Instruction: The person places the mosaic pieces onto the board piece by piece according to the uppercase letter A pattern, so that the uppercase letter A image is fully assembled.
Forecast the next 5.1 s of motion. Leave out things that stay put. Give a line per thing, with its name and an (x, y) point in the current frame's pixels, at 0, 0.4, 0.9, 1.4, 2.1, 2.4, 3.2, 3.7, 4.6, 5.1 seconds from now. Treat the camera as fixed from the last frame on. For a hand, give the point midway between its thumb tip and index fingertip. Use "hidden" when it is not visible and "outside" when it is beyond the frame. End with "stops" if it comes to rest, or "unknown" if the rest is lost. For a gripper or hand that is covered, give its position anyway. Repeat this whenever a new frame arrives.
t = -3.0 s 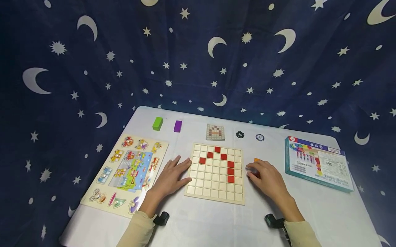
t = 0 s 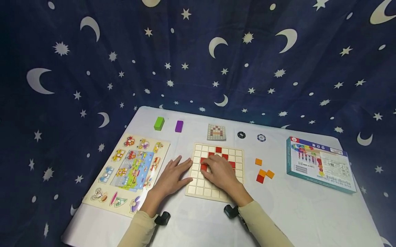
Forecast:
red square mosaic tile: (260, 179) (260, 179) (260, 179) (260, 179) (260, 180) (261, 181) (256, 180) (234, 172) (202, 175) (201, 175)
right hand: (204, 168) (202, 168) (210, 170) (236, 176) (262, 182) (262, 183) (258, 181) (236, 174) (202, 175) (201, 175)

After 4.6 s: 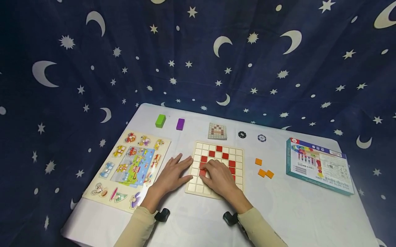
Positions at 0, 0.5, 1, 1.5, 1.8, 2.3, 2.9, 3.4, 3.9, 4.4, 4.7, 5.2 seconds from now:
orange square mosaic tile: (262, 173) (262, 173) (262, 173) (262, 173) (262, 172) (262, 172) (262, 173) (262, 172) (253, 170) (228, 166) (216, 166) (211, 167)
right hand: (203, 174) (202, 173) (210, 172) (237, 170) (250, 171) (265, 174) (264, 174) (264, 175) (255, 172) (230, 168) (217, 167) (211, 168)

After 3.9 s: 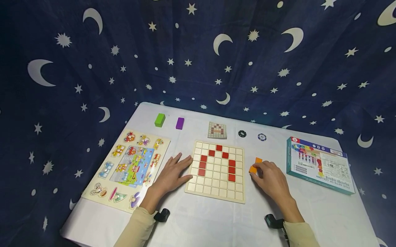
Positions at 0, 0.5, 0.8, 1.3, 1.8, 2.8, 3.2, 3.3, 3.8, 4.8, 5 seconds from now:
orange square mosaic tile: (253, 169) (228, 166) (216, 165) (211, 166) stops
orange square mosaic tile: (270, 174) (270, 174) (270, 174) (270, 174) (270, 174) (270, 174) (270, 174) (270, 174) (269, 175) (259, 171) (254, 169)
right hand: (255, 172) (230, 167) (217, 167) (211, 167) (212, 167) (262, 172) (272, 176) (272, 176) (272, 176) (260, 172) (255, 171)

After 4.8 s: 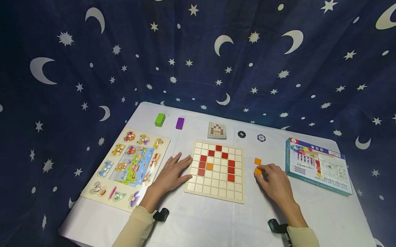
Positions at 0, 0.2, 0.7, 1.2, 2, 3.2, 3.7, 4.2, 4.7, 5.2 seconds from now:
orange square mosaic tile: (258, 172) (253, 170) (232, 165) (219, 168) stops
orange square mosaic tile: (258, 161) (258, 161) (258, 161) (258, 161) (258, 161) hidden (257, 162) (257, 162) (256, 163) (249, 163)
right hand: (260, 173) (254, 171) (233, 167) (219, 168) (217, 169) (239, 161) (258, 161) (259, 163) (258, 164) (251, 164)

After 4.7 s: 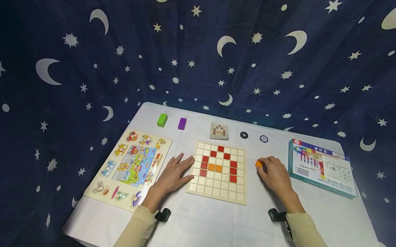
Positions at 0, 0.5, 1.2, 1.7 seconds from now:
orange square mosaic tile: (259, 164) (251, 164) (231, 167) hidden
right hand: (261, 165) (253, 165) (231, 169) unknown

